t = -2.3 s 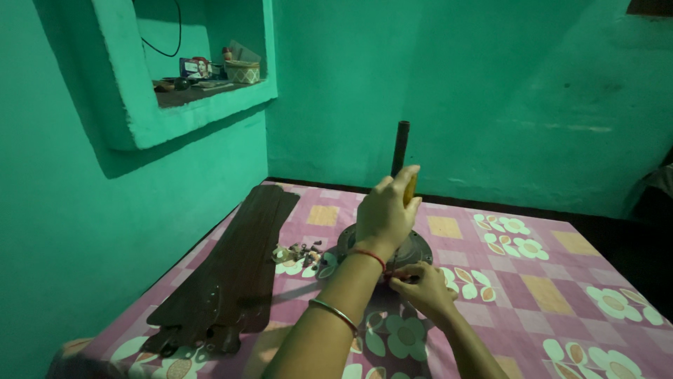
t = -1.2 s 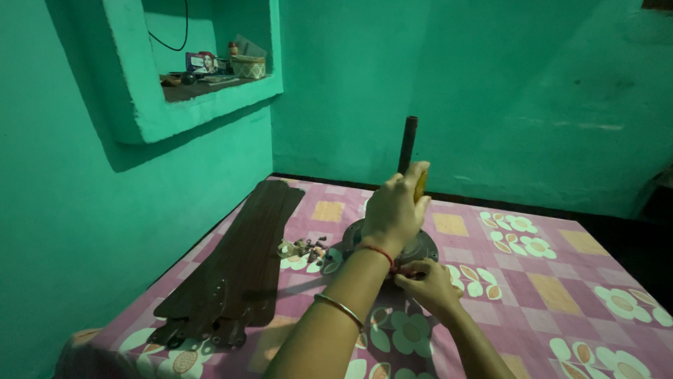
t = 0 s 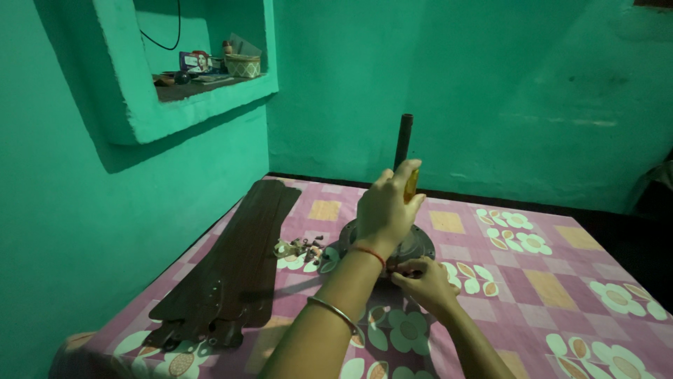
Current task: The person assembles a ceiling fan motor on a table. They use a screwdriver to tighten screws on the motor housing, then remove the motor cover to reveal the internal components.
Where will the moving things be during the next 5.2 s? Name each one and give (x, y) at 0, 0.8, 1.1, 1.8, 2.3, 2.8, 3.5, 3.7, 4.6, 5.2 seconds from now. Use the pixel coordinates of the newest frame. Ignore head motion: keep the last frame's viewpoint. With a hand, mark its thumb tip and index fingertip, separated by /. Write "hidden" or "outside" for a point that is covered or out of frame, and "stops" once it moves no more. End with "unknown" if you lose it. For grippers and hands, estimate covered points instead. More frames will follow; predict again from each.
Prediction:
yellow-handled screwdriver: (410, 191) (407, 205) (403, 205) (402, 207) (359, 231) (363, 289) (385, 204) (389, 205) (401, 207) (409, 197)
left hand: (421, 197)/(416, 161) (416, 200)/(416, 155) (412, 200)/(412, 153) (412, 205)/(407, 155) (360, 202)/(342, 185) (350, 240)/(341, 246) (395, 172)/(380, 162) (399, 170)/(384, 163) (419, 176)/(405, 161) (424, 177)/(422, 156)

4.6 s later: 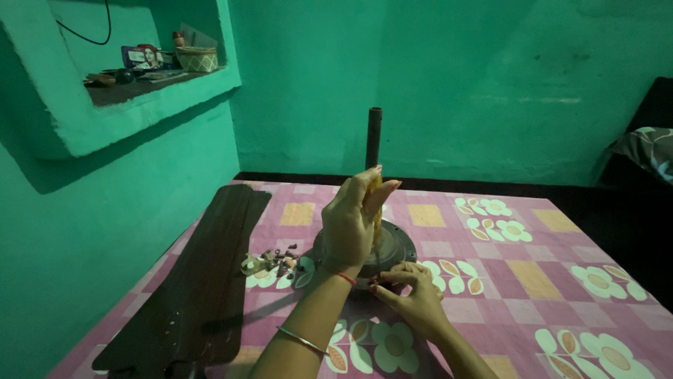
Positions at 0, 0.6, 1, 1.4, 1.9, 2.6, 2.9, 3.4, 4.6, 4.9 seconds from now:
yellow-handled screwdriver: (377, 223) (385, 210) (388, 211) (391, 208) (405, 202) (418, 202) (404, 206) (376, 217) (378, 237) (386, 224)
left hand: (396, 186)/(378, 169) (402, 186)/(397, 162) (404, 196)/(403, 163) (400, 201)/(405, 160) (409, 204)/(406, 162) (413, 205)/(428, 166) (410, 206)/(412, 167) (386, 206)/(374, 162) (388, 205)/(382, 165) (398, 207)/(397, 161)

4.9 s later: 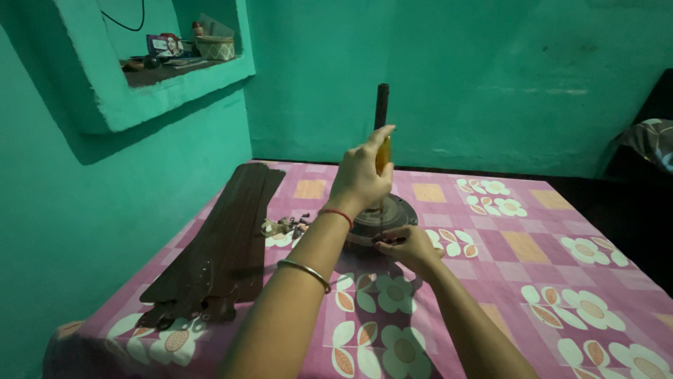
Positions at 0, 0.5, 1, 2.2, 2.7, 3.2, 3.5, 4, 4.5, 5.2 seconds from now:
yellow-handled screwdriver: (383, 171) (385, 164) (391, 172) (392, 167) (341, 233) (341, 276) (348, 281) stops
left hand: (394, 162)/(393, 121) (395, 166)/(393, 126) (399, 164)/(401, 125) (402, 169)/(396, 127) (340, 198)/(326, 178) (326, 238)/(317, 243) (350, 205)/(348, 200) (351, 208)/(353, 208) (352, 210)/(352, 203) (350, 210)/(349, 203)
right hand: (376, 247)/(378, 240) (376, 247)/(379, 239) (374, 246)/(377, 239) (377, 248)/(381, 240) (378, 245)/(378, 237) (376, 224)/(366, 215) (360, 218)/(355, 197) (356, 213)/(356, 199) (360, 217)/(357, 202) (356, 218)/(356, 205)

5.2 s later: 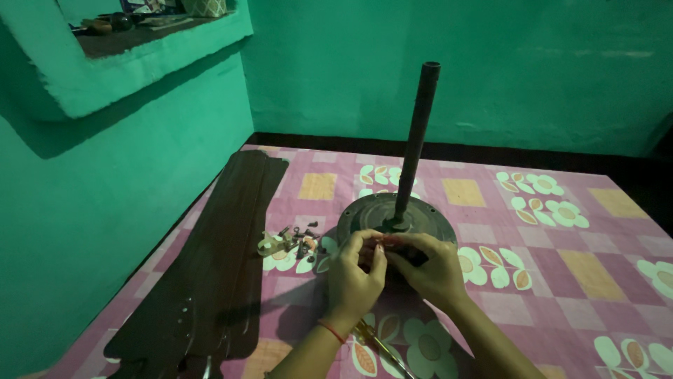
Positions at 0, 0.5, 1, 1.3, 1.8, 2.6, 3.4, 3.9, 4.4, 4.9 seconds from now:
left hand: (381, 247)/(380, 236) (377, 246)/(378, 231) (376, 246)/(379, 236) (377, 244)/(378, 231) (382, 245)/(381, 242) (344, 223)/(341, 234) (301, 228)/(299, 222) (299, 226)/(298, 219) (309, 225)/(309, 219) (345, 231)/(340, 215)
right hand: (388, 255)/(388, 236) (386, 262)/(383, 241) (387, 264)/(388, 245) (386, 262)/(386, 242) (393, 256)/(391, 238) (387, 262)/(385, 241) (368, 252)/(367, 242) (321, 258)/(327, 247) (323, 237)/(320, 222) (387, 203)/(402, 186)

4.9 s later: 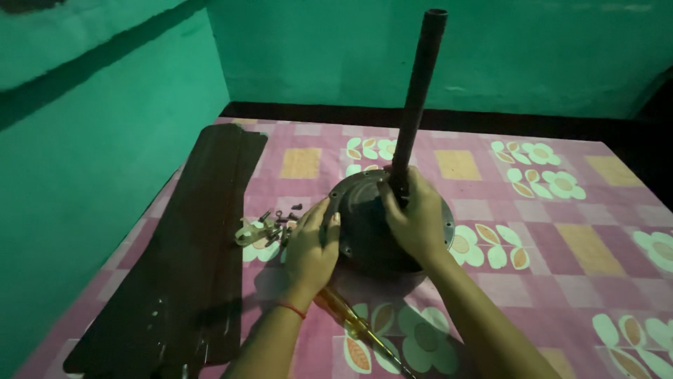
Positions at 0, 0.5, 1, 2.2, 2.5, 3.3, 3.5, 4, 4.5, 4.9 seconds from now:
left hand: (336, 217)/(329, 199) (323, 214)/(312, 195) (277, 203)/(227, 180) (328, 207)/(337, 197) (326, 204)/(338, 193) (311, 197)/(342, 191) (317, 202)/(319, 215) (317, 208)/(319, 204) (329, 219)/(335, 200) (315, 219)/(333, 200)
right hand: (382, 185)/(398, 164) (388, 185)/(397, 176) (402, 161)/(394, 197) (420, 154)/(401, 189) (418, 156)/(402, 192) (426, 158)/(405, 191) (423, 158)/(404, 190) (423, 156)/(390, 187) (424, 157)/(399, 192) (426, 155)/(403, 197)

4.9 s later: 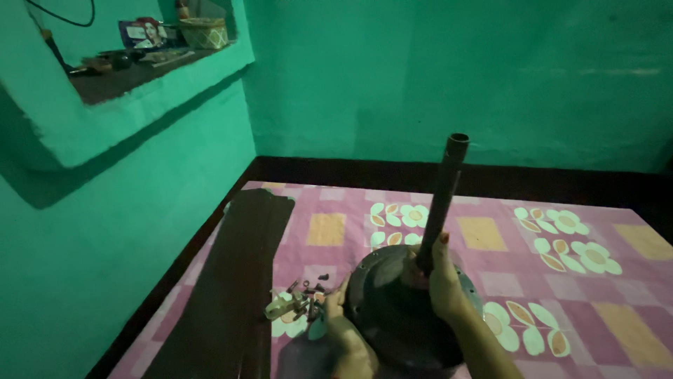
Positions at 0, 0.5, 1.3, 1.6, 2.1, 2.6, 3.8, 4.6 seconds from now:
round fan motor cover with rod: (414, 296) (416, 293) (414, 290) (413, 291) (418, 289) (419, 292) (655, 336) (650, 343)
left hand: (334, 291)/(352, 269) (342, 291)/(357, 265) (349, 293)/(350, 278) (353, 288)/(353, 275) (343, 277)/(347, 265) (343, 273)/(345, 260) (651, 359)/(614, 283) (598, 367)/(640, 328)
right hand: (449, 237)/(425, 276) (455, 236)/(426, 275) (441, 239)/(409, 264) (440, 234)/(414, 263) (449, 232)/(427, 275) (465, 227)/(441, 270) outside outside

